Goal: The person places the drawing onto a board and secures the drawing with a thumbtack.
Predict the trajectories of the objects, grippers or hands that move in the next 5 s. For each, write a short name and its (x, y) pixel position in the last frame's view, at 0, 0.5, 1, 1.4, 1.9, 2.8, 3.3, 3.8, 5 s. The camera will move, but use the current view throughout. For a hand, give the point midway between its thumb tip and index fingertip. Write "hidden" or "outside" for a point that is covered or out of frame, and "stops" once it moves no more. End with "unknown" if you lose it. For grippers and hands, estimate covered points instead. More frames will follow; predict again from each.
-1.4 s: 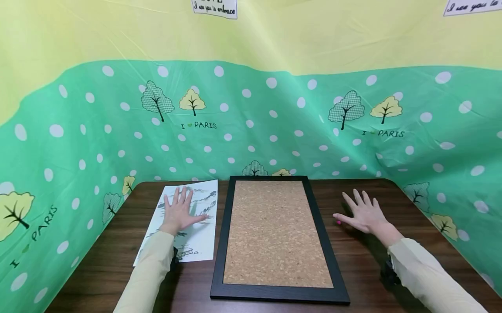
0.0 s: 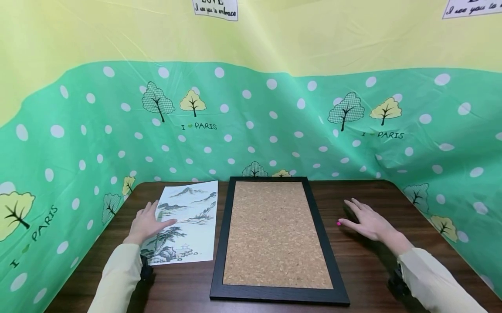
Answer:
ink landscape drawing: (184, 221) (184, 221) (184, 221) (183, 221) (184, 223) (174, 209) (180, 197) (222, 198) (274, 231)
left hand: (172, 212) (160, 221) (160, 227) (162, 230) (158, 229) (149, 209) (152, 196) (195, 198) (248, 233)
right hand: (353, 212) (353, 209) (348, 217) (347, 222) stops

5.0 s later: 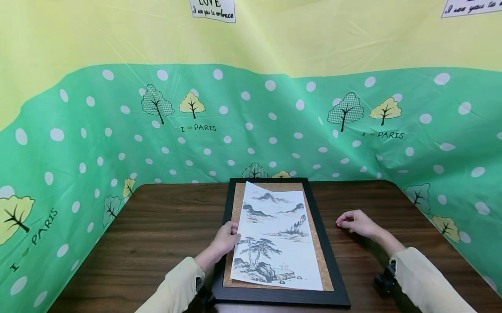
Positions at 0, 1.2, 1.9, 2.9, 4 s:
pink thumbtack: (338, 224) (332, 216) (276, 198) (272, 195) (271, 195)
left hand: (247, 234) (231, 224) stops
right hand: (347, 226) (341, 218) (283, 198) (278, 195) (279, 194)

